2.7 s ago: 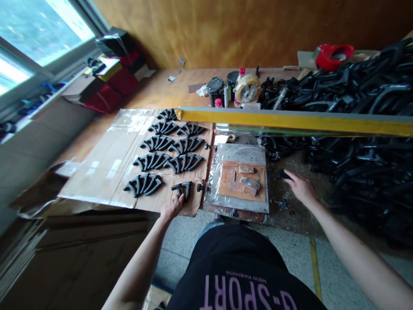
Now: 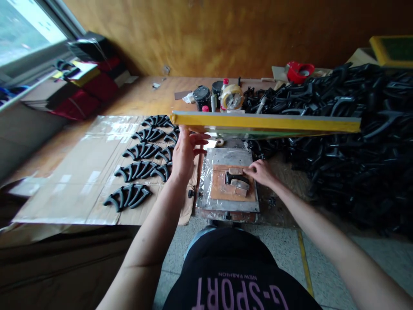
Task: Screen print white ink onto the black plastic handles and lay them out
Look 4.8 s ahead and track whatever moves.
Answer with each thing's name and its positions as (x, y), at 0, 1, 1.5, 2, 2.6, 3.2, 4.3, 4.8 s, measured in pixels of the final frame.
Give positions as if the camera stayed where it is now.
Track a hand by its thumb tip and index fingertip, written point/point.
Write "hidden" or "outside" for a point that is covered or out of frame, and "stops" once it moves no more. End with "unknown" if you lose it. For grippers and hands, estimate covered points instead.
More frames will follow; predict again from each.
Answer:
screen printing frame with yellow edge: (265, 127) (256, 128) (256, 128) (237, 177) (231, 175) (236, 179) (272, 129) (272, 129)
small ink squeegee: hidden (236, 117) (236, 117) (236, 117) (234, 185) (236, 145) (238, 116) (238, 116)
black plastic handle: (237, 177) hidden hidden (164, 203) stops
black plastic handle: hidden (263, 153) (245, 177) hidden hidden hidden (153, 215) (155, 210)
right hand: (249, 167)/(253, 168) (267, 149)/(266, 148) (253, 179)/(246, 173) (259, 170)/(253, 169) (237, 184)/(236, 187) (235, 146)/(235, 130) (271, 148)/(266, 147) (272, 157)/(264, 154)

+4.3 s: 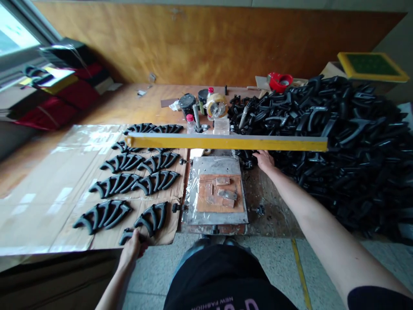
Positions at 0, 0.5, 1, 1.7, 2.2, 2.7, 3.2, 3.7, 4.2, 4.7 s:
screen printing frame with yellow edge: (226, 144) (226, 144) (226, 144) (227, 188) (221, 186) (221, 185) (245, 156) (223, 136) stops
small ink squeegee: (221, 127) (221, 127) (221, 127) (221, 127) (216, 191) (214, 191) (214, 137) hidden hidden hidden
black plastic handle: (131, 235) (134, 229) (137, 223) (132, 223) stops
black plastic handle: hidden hidden (244, 170) hidden hidden hidden (214, 192) (187, 199) (101, 246) (104, 225)
right hand: (258, 155)/(253, 154) (259, 163)/(251, 161) (250, 172)/(246, 167) (248, 167)/(246, 162) (221, 191)/(220, 193) (218, 193)/(214, 190) (246, 158)/(247, 160) (208, 198)/(211, 199) (154, 234)/(157, 225) (158, 231)/(157, 223)

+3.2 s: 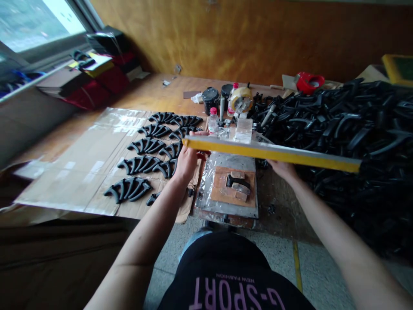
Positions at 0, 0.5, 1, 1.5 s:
screen printing frame with yellow edge: (265, 153) (246, 131) stops
black plastic handle: (237, 181) (212, 184) (132, 212) (134, 196)
left hand: (191, 131)/(208, 137) (213, 191)/(219, 194) (150, 210)/(155, 214) (153, 200)/(154, 206)
right hand: (265, 155)/(266, 158) (224, 188)/(226, 190) (171, 213)/(174, 206) (174, 211)/(174, 204)

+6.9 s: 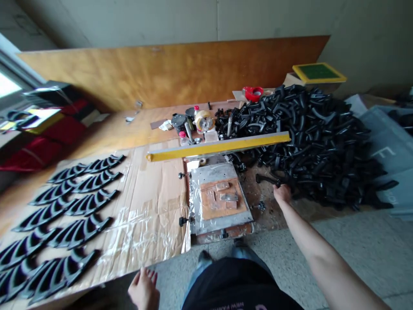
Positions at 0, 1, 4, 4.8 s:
screen printing frame with yellow edge: (219, 148) (225, 191) (224, 190) (221, 190)
small ink squeegee: (211, 136) (211, 136) (211, 136) (219, 193)
black plastic handle: (267, 180) hidden (169, 201) (169, 201)
left hand: (149, 264)/(144, 270) (186, 188)/(190, 187) (187, 190)/(191, 188) (197, 200)/(193, 194)
right hand: (275, 185)/(281, 184) (241, 168)/(238, 165) unknown

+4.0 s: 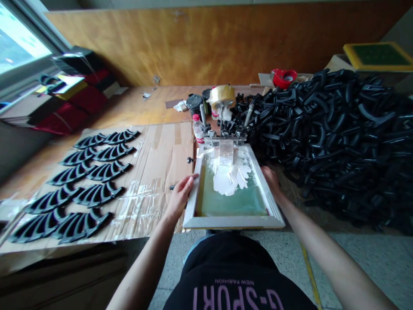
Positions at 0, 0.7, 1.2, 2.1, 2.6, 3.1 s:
screen printing frame with yellow edge: (231, 183) (227, 182) (232, 183) (245, 136) (245, 136) (230, 185)
small ink squeegee: (226, 152) (225, 184) (225, 123) stops
black plastic handle: hidden hidden hidden (170, 187) (165, 198) (165, 198)
black plastic handle: hidden hidden hidden (263, 167) (233, 182) hidden
left hand: (194, 178)/(198, 175) (202, 188)/(199, 181) (191, 174)/(196, 173) (183, 187)/(185, 196) (177, 175)/(175, 182) (192, 178)/(197, 175)

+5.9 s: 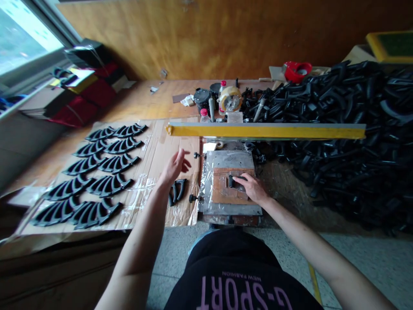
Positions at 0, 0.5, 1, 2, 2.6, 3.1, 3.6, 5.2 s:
screen printing frame with yellow edge: (265, 132) (237, 181) (234, 180) (268, 130) (236, 135) (236, 135) (241, 178) (269, 132)
small ink squeegee: (235, 118) (235, 118) (236, 190) hidden (234, 120) stops
black plastic handle: (237, 181) hidden hidden (238, 181) (160, 198) (165, 202) stops
black plastic handle: hidden hidden hidden hidden (296, 168) (257, 173) hidden (237, 180)
left hand: (182, 150)/(190, 158) (204, 182)/(203, 175) (207, 186)/(206, 181) (182, 135)/(199, 137) (169, 197)/(172, 203) (174, 175)/(175, 181) (195, 168)/(204, 168) (183, 135)/(198, 137)
right hand: (244, 182)/(234, 178) (261, 161)/(260, 154) (240, 190)/(238, 192) (249, 170)/(252, 171) (285, 177)/(281, 176) (257, 172)/(260, 170) unknown

